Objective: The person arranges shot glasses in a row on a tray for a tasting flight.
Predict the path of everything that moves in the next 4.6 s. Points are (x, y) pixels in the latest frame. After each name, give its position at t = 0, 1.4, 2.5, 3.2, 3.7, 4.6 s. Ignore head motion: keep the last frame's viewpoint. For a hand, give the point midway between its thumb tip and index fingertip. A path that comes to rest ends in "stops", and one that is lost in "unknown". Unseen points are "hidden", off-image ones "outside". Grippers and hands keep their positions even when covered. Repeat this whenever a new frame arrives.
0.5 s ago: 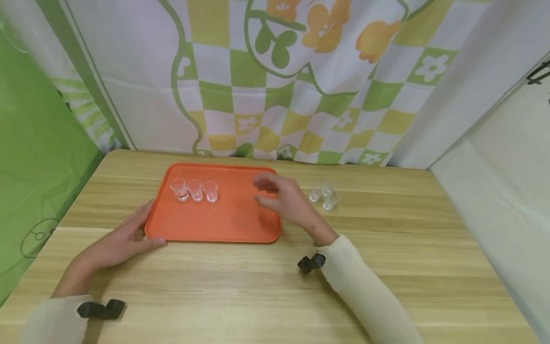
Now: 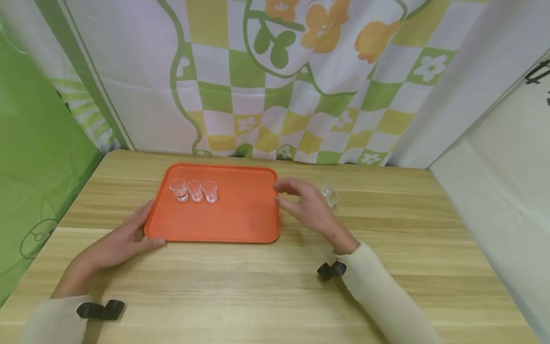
right hand: (278, 194) (336, 189) (336, 196) stops

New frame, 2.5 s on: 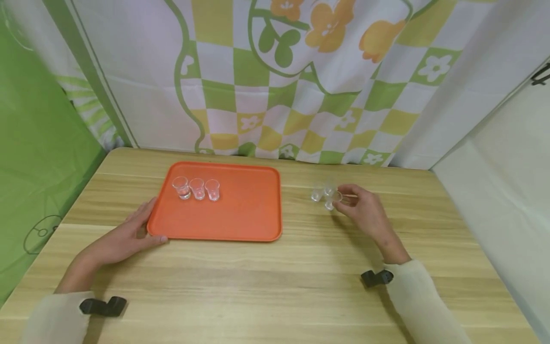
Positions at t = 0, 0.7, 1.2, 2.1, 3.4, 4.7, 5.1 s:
clear shot glass: (333, 200) (332, 200) (332, 200) (334, 200) (291, 195) (251, 193) (242, 193)
right hand: (338, 196) (338, 197) (337, 198) (337, 197) (293, 192) (253, 192) (246, 191)

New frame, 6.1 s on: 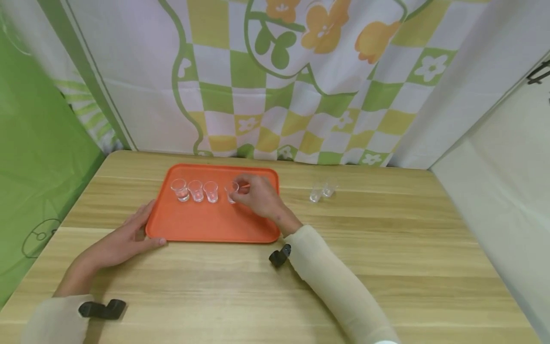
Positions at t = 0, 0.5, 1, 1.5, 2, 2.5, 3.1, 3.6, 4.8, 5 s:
right hand: (236, 190) (235, 190) (235, 190) (238, 191) (250, 192) (268, 189) (294, 185) (320, 178) (335, 179) (335, 181)

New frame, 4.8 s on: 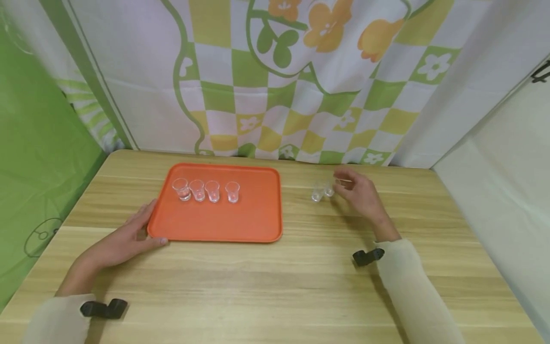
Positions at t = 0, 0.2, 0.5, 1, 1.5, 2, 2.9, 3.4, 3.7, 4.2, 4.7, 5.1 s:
clear shot glass: (331, 187) (331, 187) (332, 187) (332, 188) (333, 188) (334, 191) (332, 201) (315, 200) (304, 202) (287, 200) (269, 196) (260, 195)
right hand: (337, 178) (337, 181) (336, 183) (336, 184) (337, 185) (338, 187) (335, 198) (319, 197) (307, 200) (289, 198) (273, 196) (262, 193)

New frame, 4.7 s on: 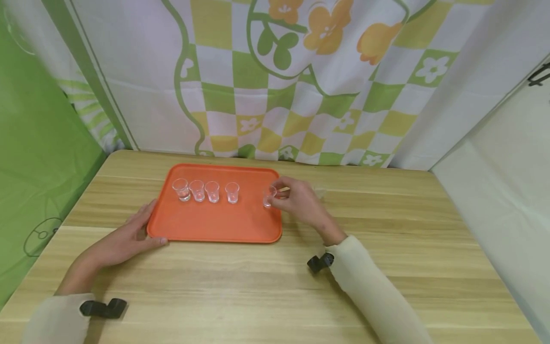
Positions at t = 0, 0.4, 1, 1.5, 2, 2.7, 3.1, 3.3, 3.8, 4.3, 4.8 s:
clear shot glass: (269, 197) (259, 196) (252, 195) stops
right hand: (273, 196) (262, 194) (255, 192) (253, 191) (252, 192) (255, 191) (260, 192) (265, 192) (279, 196) (298, 197) (314, 189)

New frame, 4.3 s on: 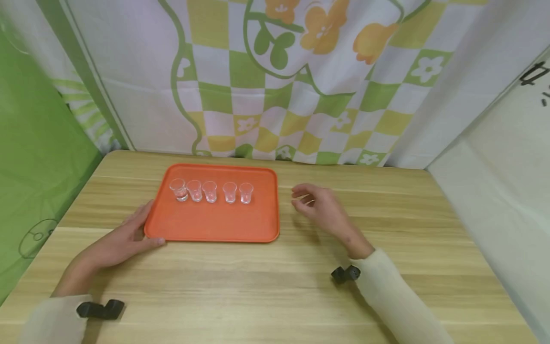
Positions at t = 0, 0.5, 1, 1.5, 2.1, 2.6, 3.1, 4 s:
clear shot glass: (315, 192) (315, 192) (315, 192) (315, 192) (314, 193) (314, 193) (313, 192) (294, 187)
right hand: (295, 196) (312, 189) (318, 186) (320, 187) (320, 188) (320, 190) (318, 190) (298, 184)

